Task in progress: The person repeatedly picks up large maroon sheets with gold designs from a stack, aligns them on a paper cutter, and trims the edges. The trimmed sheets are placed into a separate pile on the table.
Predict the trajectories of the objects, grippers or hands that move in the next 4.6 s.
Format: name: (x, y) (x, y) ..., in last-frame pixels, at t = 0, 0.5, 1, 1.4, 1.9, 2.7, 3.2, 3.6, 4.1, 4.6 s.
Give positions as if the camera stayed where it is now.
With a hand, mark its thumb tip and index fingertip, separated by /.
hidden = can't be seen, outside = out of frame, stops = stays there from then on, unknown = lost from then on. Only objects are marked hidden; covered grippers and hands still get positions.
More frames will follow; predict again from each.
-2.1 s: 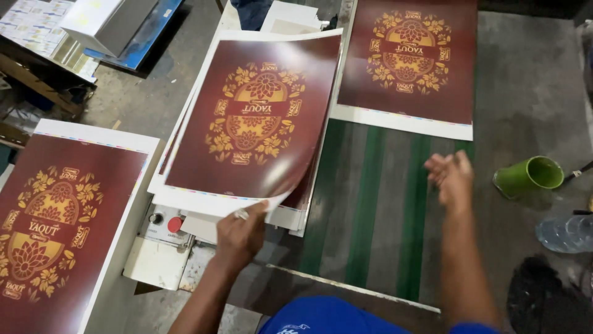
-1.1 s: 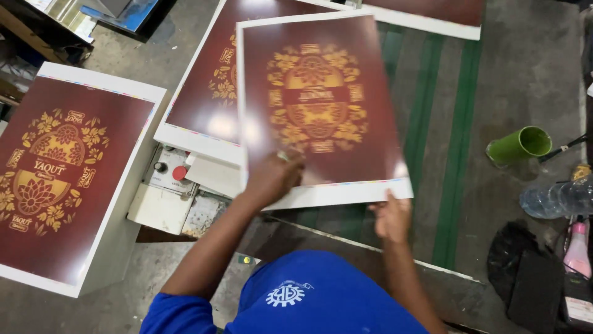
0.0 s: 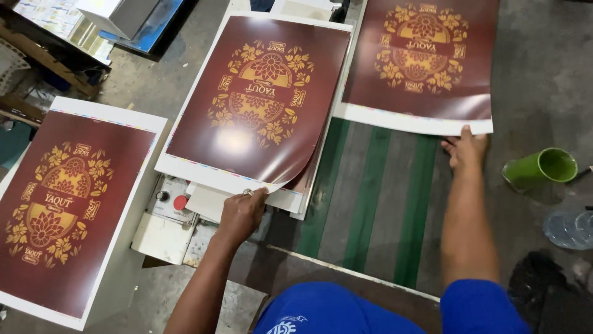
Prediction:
maroon sheet with gold design: (422, 50) (442, 81) (442, 81) (442, 81) hidden hidden hidden hidden hidden hidden
maroon sheet with gold design: (261, 93) (289, 192) (388, 176) (397, 174) (411, 159) outside outside outside hidden hidden
maroon sheet with gold design: hidden (208, 204) (208, 204) (208, 204) (242, 158) (254, 27) (288, 100) (418, 106) (417, 53) (421, 42)
left hand: (263, 199)/(265, 191) (333, 259)/(332, 248) (291, 230)/(280, 194) (279, 219)/(277, 197) (263, 202)/(268, 194) (258, 179)/(262, 168) (336, 218)/(335, 202) (282, 200)/(273, 165) (279, 200)/(278, 179) (271, 188)/(275, 178)
right hand: (467, 126)/(468, 123) (357, 235)/(349, 227) (466, 254)/(470, 244) (477, 252)/(480, 242) (487, 244)/(489, 235) (466, 73)/(473, 71) (374, 204)/(371, 201) (476, 201)/(483, 191) (466, 130)/(461, 130) (397, 211)/(396, 199)

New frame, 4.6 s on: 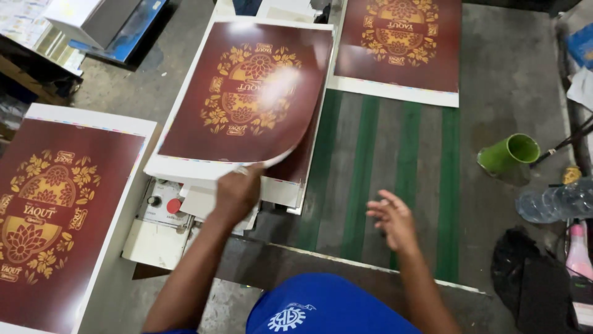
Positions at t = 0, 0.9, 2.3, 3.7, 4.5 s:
maroon sheet with gold design: (250, 90) (405, 134) (408, 107) hidden hidden
maroon sheet with gold design: hidden (249, 90) (256, 109) (406, 66) (406, 66)
maroon sheet with gold design: hidden hidden (302, 195) (269, 122) (393, 169)
left hand: (263, 180)/(267, 169) (260, 197)/(257, 172) (268, 181)/(268, 175) (267, 213)/(277, 201) (278, 221)/(264, 185)
right hand: (383, 201)/(381, 190) (457, 227)/(458, 222) (373, 237)/(370, 217) (404, 176)/(401, 172) (442, 260)/(449, 250)

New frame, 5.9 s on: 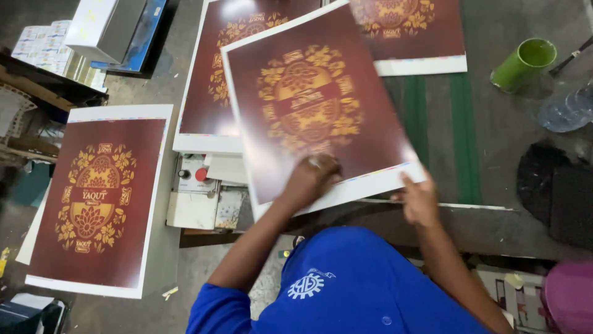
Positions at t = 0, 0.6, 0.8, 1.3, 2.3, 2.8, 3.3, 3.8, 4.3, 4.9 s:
maroon sheet with gold design: (310, 100) (394, 131) (383, 120) (382, 62) (382, 62) hidden hidden hidden hidden hidden
maroon sheet with gold design: (215, 65) (215, 65) (215, 65) (227, 80) (403, 140) (378, 127) (365, 95) (365, 95) (365, 95) hidden
maroon sheet with gold design: hidden hidden hidden hidden (253, 71) (251, 73) (244, 69) (306, 108) (388, 108) (388, 113)
maroon sheet with gold design: hidden hidden hidden hidden hidden hidden (187, 84) (187, 84) (187, 84) (183, 61)
left hand: (337, 180)/(336, 167) (289, 157)/(283, 133) (287, 153)/(279, 127) (269, 136)/(270, 130) (282, 147)/(276, 128) (264, 130)/(262, 133) (253, 126)/(256, 120) (339, 191)/(334, 174) (280, 156)/(275, 131) (268, 136)/(267, 136)
right hand: (402, 174)/(402, 164) (497, 206)/(505, 191) (478, 191)/(487, 176) (459, 162)/(473, 158) (496, 225)/(502, 215) (457, 188)/(462, 181) (428, 192)/(427, 183) (389, 190)/(384, 186) (468, 207)/(473, 198) (465, 210)/(471, 201)

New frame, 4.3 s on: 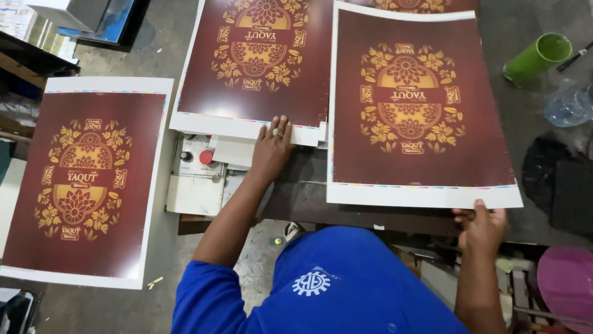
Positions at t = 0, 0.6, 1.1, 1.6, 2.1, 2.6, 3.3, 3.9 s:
maroon sheet with gold design: (410, 100) (411, 105) (419, 60) (497, 4) (497, 4) (497, 4) hidden hidden
maroon sheet with gold design: (257, 46) (239, 37) (293, 41) (393, 82) (436, 101) (440, 111) (427, 58) (418, 11)
maroon sheet with gold design: hidden hidden hidden (275, 48) (275, 48) (275, 48) (279, 45) (297, 76)
left hand: (293, 148)/(288, 122) (283, 127)/(281, 126) (282, 138)/(282, 131) (390, 191)/(387, 174) (325, 151)/(304, 121) (305, 141)/(297, 118) (308, 134)/(306, 129) (359, 168)/(356, 159)
right hand: (479, 199)/(483, 190) (477, 202)/(481, 194) (463, 151)/(459, 148) (390, 178)/(383, 166) (486, 187)/(486, 179) (501, 199)/(506, 190) (489, 136)/(495, 128) (407, 172)/(400, 163)

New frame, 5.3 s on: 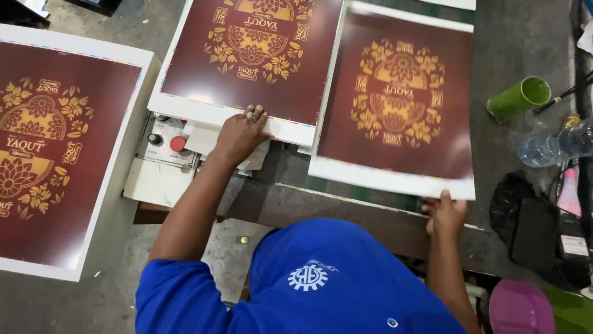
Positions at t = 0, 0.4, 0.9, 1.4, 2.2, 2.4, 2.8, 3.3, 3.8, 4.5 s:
maroon sheet with gold design: (400, 95) (424, 49) (424, 49) (424, 49) hidden hidden hidden hidden hidden hidden
maroon sheet with gold design: (254, 42) (251, 37) (301, 89) (401, 110) (415, 83) (423, 53) (423, 53) (423, 53) (423, 53) hidden
maroon sheet with gold design: hidden hidden (191, 50) (191, 50) (261, 36) (256, 41) (304, 54) (382, 97) (406, 120) (426, 67)
maroon sheet with gold design: hidden hidden hidden hidden hidden hidden (195, 41) (195, 41) (264, 35) (306, 84)
left hand: (272, 138)/(262, 113) (254, 126)/(256, 123) (336, 195)/(336, 183) (282, 149)/(263, 113) (265, 132)/(261, 134) (266, 139)/(259, 135) (322, 164)/(332, 152) (286, 142)/(274, 109) (262, 115)/(263, 115) (327, 183)/(329, 173)
right hand: (446, 190)/(449, 182) (442, 146)/(436, 143) (368, 182)/(359, 179) (456, 204)/(457, 196) (442, 166)/(443, 161) (433, 166)/(433, 160) (371, 184)/(367, 167) (427, 202)/(432, 194) (449, 221)/(451, 214) (386, 196)/(379, 187)

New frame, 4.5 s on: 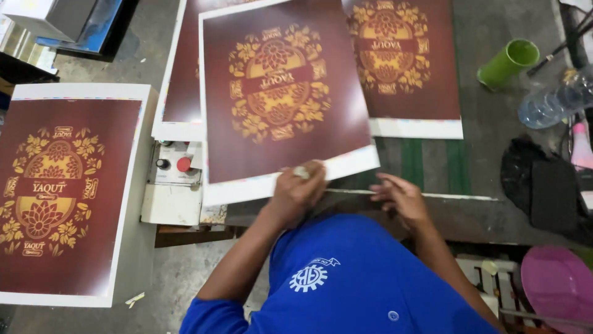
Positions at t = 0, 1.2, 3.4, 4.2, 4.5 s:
maroon sheet with gold design: (278, 87) (398, 116) (478, 17) hidden hidden
maroon sheet with gold design: (183, 65) (239, 59) (469, 182) (429, 79) (415, 33)
maroon sheet with gold design: hidden hidden (304, 71) (258, 65) (259, 57)
left hand: (321, 178)/(322, 168) (257, 127)/(254, 131) (272, 146)/(279, 140) (256, 160)/(258, 151) (251, 153)/(256, 143)
right hand: (389, 182)/(381, 175) (458, 208)/(461, 202) (488, 260)/(484, 254) (473, 168)/(479, 160) (456, 108)/(455, 106)

